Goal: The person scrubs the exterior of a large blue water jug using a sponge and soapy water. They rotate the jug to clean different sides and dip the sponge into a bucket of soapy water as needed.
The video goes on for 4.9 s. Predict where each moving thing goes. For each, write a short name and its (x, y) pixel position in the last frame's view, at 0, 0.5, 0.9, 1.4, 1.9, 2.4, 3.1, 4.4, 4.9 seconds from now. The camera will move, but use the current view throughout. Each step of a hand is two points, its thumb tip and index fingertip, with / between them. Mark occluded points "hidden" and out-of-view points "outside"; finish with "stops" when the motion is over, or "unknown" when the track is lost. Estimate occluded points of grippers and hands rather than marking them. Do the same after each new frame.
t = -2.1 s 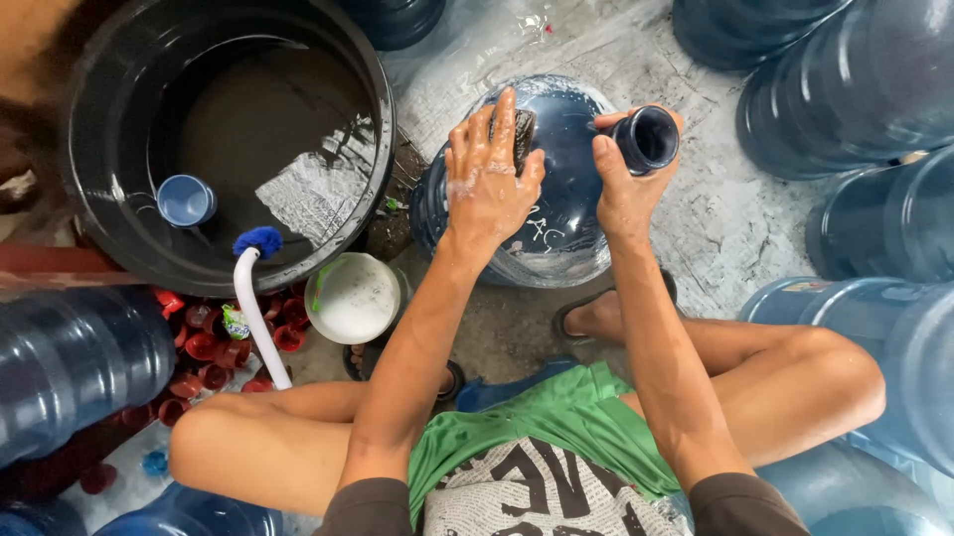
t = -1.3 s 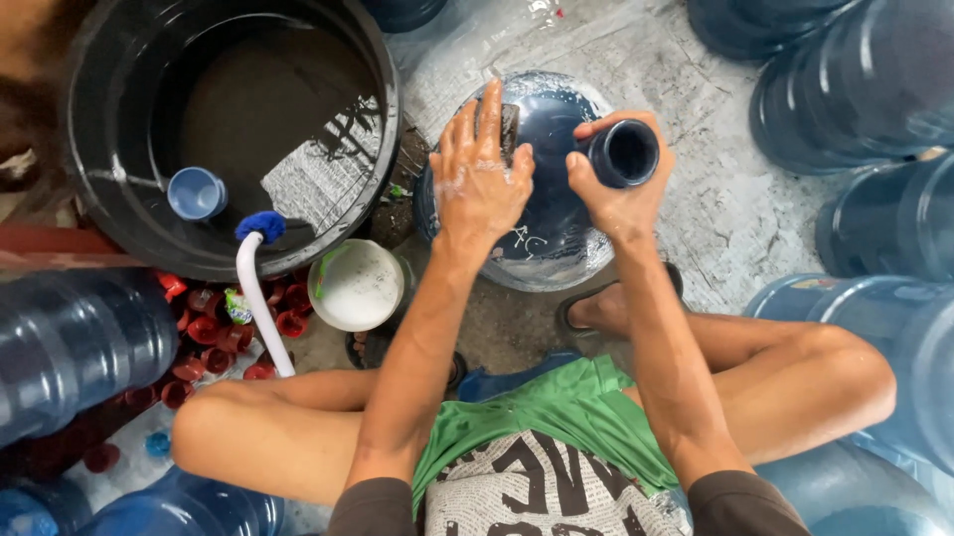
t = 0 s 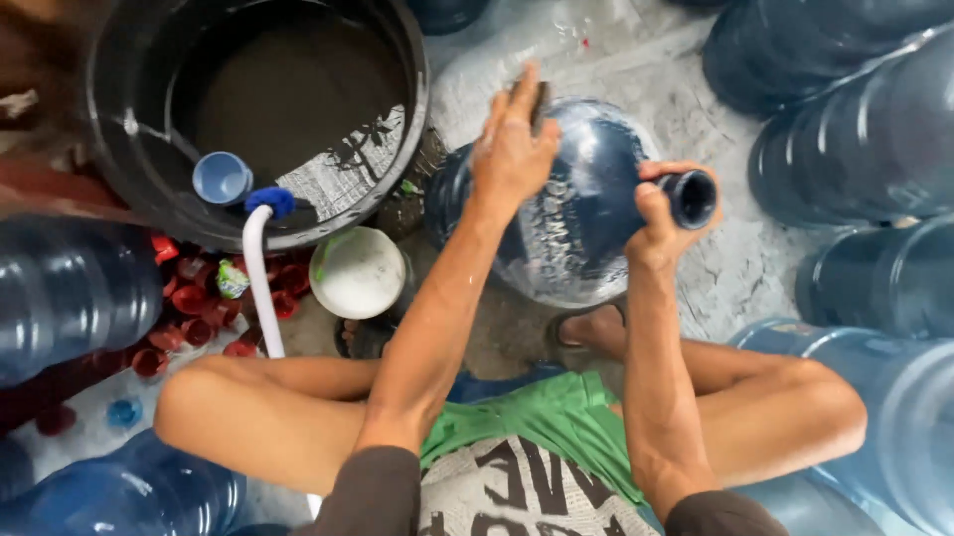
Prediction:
large blue water jug: (563, 201) (569, 203) (573, 217) (562, 222) (567, 223) (573, 206) (576, 214) (579, 252) (588, 239)
dark scrubbing sponge: (531, 107) (536, 149) (534, 189) (532, 280) (547, 300) (547, 273) (548, 132) (646, 147) (581, 129)
left hand: (559, 121)/(527, 60) (566, 184)/(543, 122) (559, 205)/(531, 136) (559, 279)/(519, 243) (570, 301)/(542, 263) (564, 270)/(529, 222) (570, 148)/(556, 94) (647, 169)/(663, 136) (588, 148)/(583, 106)
right hand: (647, 185)/(659, 173) (680, 176)/(698, 167) (686, 186)/(708, 167) (694, 196)/(712, 185) (714, 182)/(734, 184) (678, 169)/(704, 164) (622, 180)/(650, 168) (659, 235)/(681, 213) (715, 217)/(732, 196)

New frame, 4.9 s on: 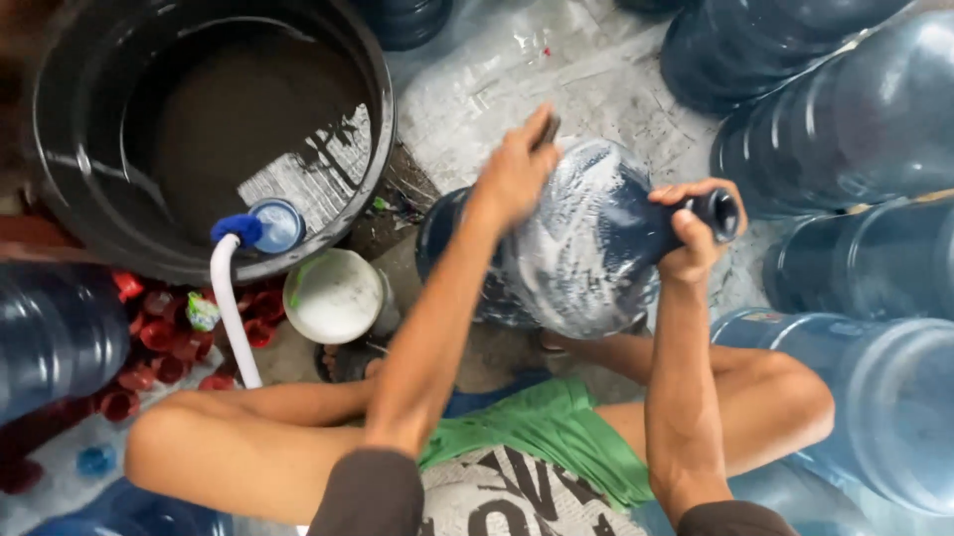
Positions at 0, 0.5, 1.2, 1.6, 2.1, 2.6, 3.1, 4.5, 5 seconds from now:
large blue water jug: (559, 241) (554, 233) (480, 248) (488, 238) (499, 235) (495, 238) (491, 241) (492, 228) (487, 232)
dark scrubbing sponge: (546, 132) (513, 167) (421, 239) (457, 290) (497, 320) (562, 213) (533, 158) (545, 263) (560, 251)
left hand: (554, 152)/(547, 109) (540, 186)/(516, 124) (427, 251)/(406, 209) (450, 295)/(440, 251) (428, 265)/(450, 207) (484, 248)/(488, 194) (505, 244)/(474, 199) (515, 259)/(482, 194) (527, 240)/(519, 209)
right hand: (680, 216)/(695, 194) (655, 202)/(673, 186) (444, 225)/(466, 195) (457, 349)/(463, 307) (467, 355)/(485, 295) (522, 254)/(543, 200) (509, 176)/(512, 140) (509, 318)/(524, 239) (526, 288)/(554, 217)

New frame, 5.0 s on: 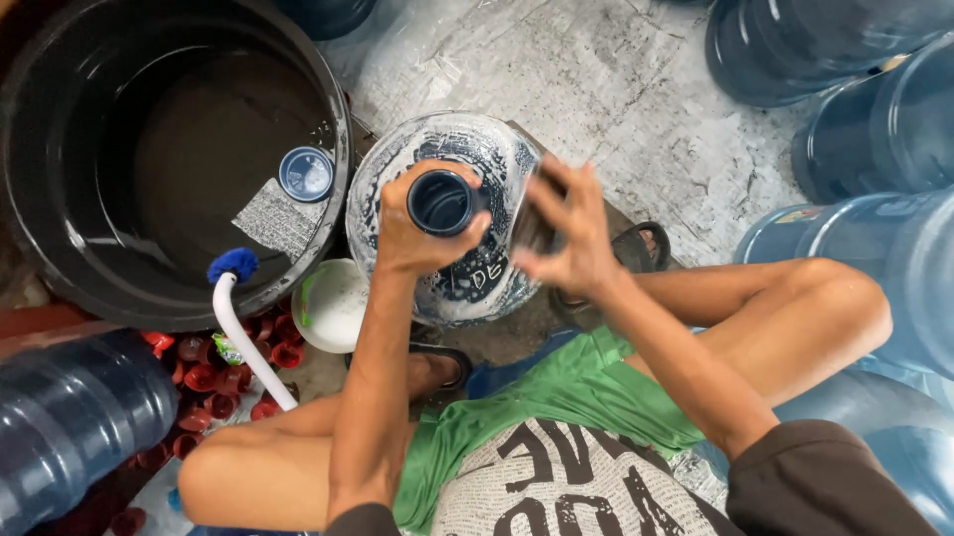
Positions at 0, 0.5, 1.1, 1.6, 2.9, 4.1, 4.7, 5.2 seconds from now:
large blue water jug: (447, 219) (482, 178) (490, 172) (493, 175) (497, 179) (490, 174) stops
dark scrubbing sponge: (537, 216) (575, 157) (555, 208) (553, 244) (547, 91) (571, 83) (575, 186) (585, 194)
left hand: (492, 217)/(473, 186) (544, 130)/(486, 97) (507, 241)/(463, 190) (513, 206)/(454, 146) (536, 148)/(490, 121) (528, 150)/(487, 117) (536, 150)/(490, 115) (529, 143)/(493, 116)
right hand: (510, 263)/(520, 181) (546, 172)/(580, 113) (519, 257)/(543, 170) (525, 300)/(531, 228) (530, 114)/(525, 70) (542, 95)/(560, 54) (526, 220)/(566, 150) (548, 212)/(591, 154)

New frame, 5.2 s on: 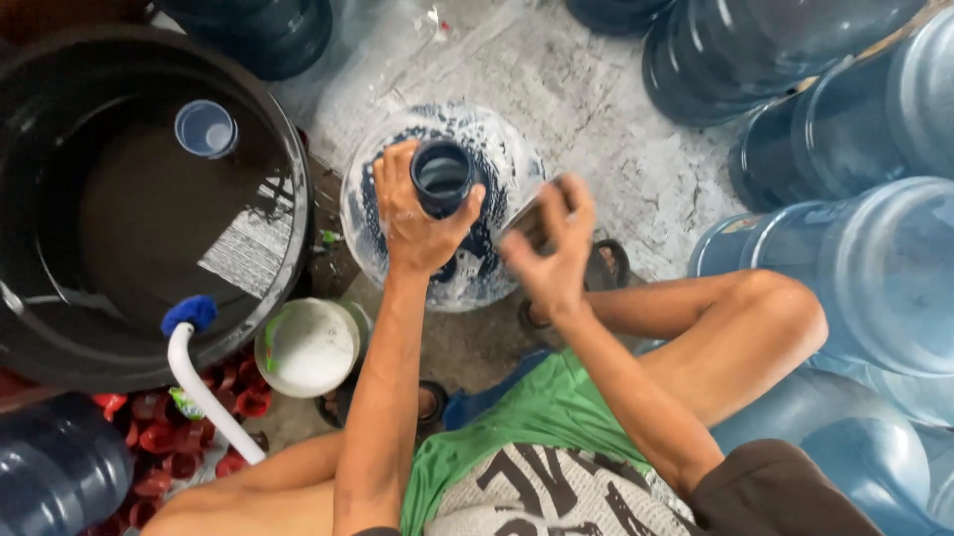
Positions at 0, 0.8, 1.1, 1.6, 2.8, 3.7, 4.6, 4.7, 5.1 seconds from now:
large blue water jug: (443, 208) (439, 213) (431, 217) (427, 225) (505, 230) (459, 219) (486, 234) (487, 232) (485, 242)
dark scrubbing sponge: (537, 223) (513, 243) (515, 249) (380, 224) (488, 280) (438, 254) (450, 235) (486, 307) (428, 189)
left hand: (477, 180)/(441, 156) (458, 234)/(392, 177) (519, 282)/(510, 249) (381, 254)/(368, 230) (510, 285)/(465, 245) (465, 249)/(399, 216) (475, 248)/(428, 184) (511, 312)/(453, 255) (457, 204)/(422, 146)
right hand: (503, 242)/(540, 185) (509, 255)/(509, 216) (566, 263)/(526, 215) (410, 193)/(406, 162) (642, 145)/(660, 122) (579, 182)/(578, 136) (593, 173)/(624, 142) (595, 171)/(627, 141) (570, 185)/(604, 154)

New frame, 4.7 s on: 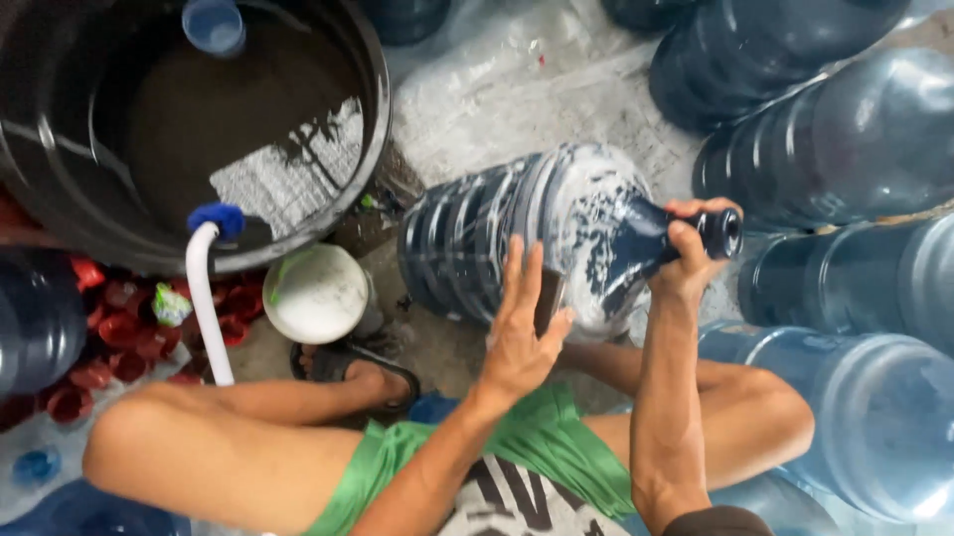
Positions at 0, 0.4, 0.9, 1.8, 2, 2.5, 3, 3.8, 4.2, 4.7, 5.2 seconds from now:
large blue water jug: (544, 241) (543, 248) (538, 239) (537, 204) (558, 191) (561, 236) (559, 245) (547, 232) (551, 217) (546, 215) (521, 237)
dark scrubbing sponge: (547, 301) (530, 179) (527, 160) (491, 199) (535, 258) (556, 274) (553, 188) (499, 198) (520, 268) (503, 266) (437, 216)
left hand: (566, 314)/(538, 243) (552, 201)/(539, 140) (549, 175)/(529, 130) (511, 210)/(486, 158) (556, 263)/(527, 215) (571, 275)/(545, 221) (575, 201)/(558, 150) (520, 210)/(501, 164) (537, 268)/(506, 231) (521, 267)/(483, 227) (454, 225)/(426, 183)
right hand: (673, 221)/(709, 206) (651, 225)/(690, 209) (647, 209)/(685, 197) (666, 205)/(689, 172) (691, 166)/(728, 161) (704, 183)/(734, 182) (696, 198)/(729, 193) (700, 191)/(732, 181) (709, 174)/(730, 173) (698, 166)/(721, 165) (668, 219)/(683, 195)

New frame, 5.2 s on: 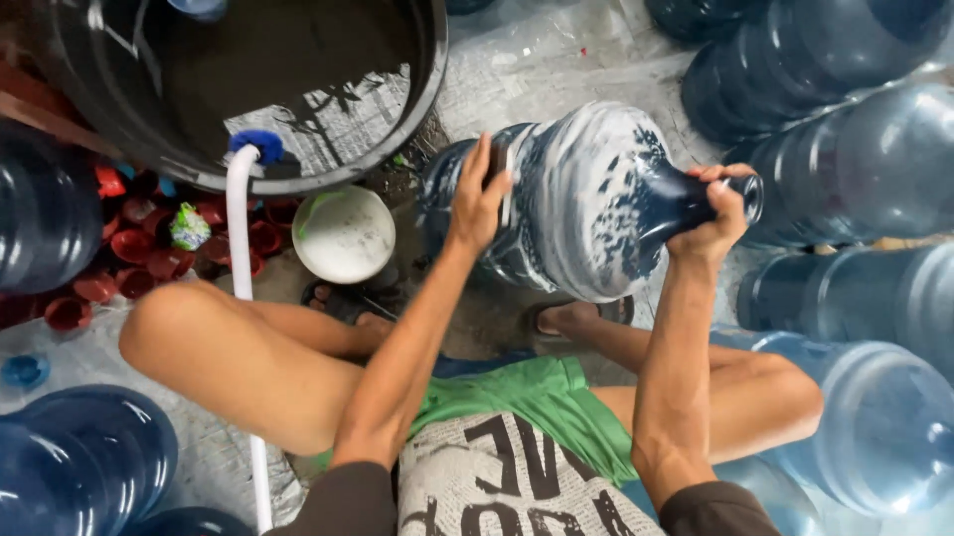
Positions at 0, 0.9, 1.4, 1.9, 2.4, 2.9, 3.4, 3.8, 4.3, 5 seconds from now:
large blue water jug: (566, 201) (580, 210) (582, 171) (573, 184) (565, 197) (563, 203) (559, 198) (561, 212) (573, 223) (579, 207)
dark scrubbing sponge: (493, 167) (556, 121) (549, 115) (557, 131) (538, 136) (558, 138) (545, 175) (564, 129) (561, 129) (552, 114)
left hand: (510, 177)/(487, 133) (569, 135)/(553, 91) (558, 134)/(550, 87) (573, 143)/(559, 92) (553, 145)/(538, 99) (573, 138)/(560, 104) (562, 176)/(543, 135) (578, 140)/(573, 98) (563, 138)/(567, 121) (551, 122)/(549, 100)
right hand: (719, 191)/(734, 172) (747, 199)/(727, 202) (758, 168)/(737, 170) (735, 193)/(737, 195) (733, 210)/(738, 197) (725, 222)/(728, 200) (724, 210)/(729, 188) (731, 197)/(740, 187) (744, 207)/(750, 212) (751, 216)/(755, 198)

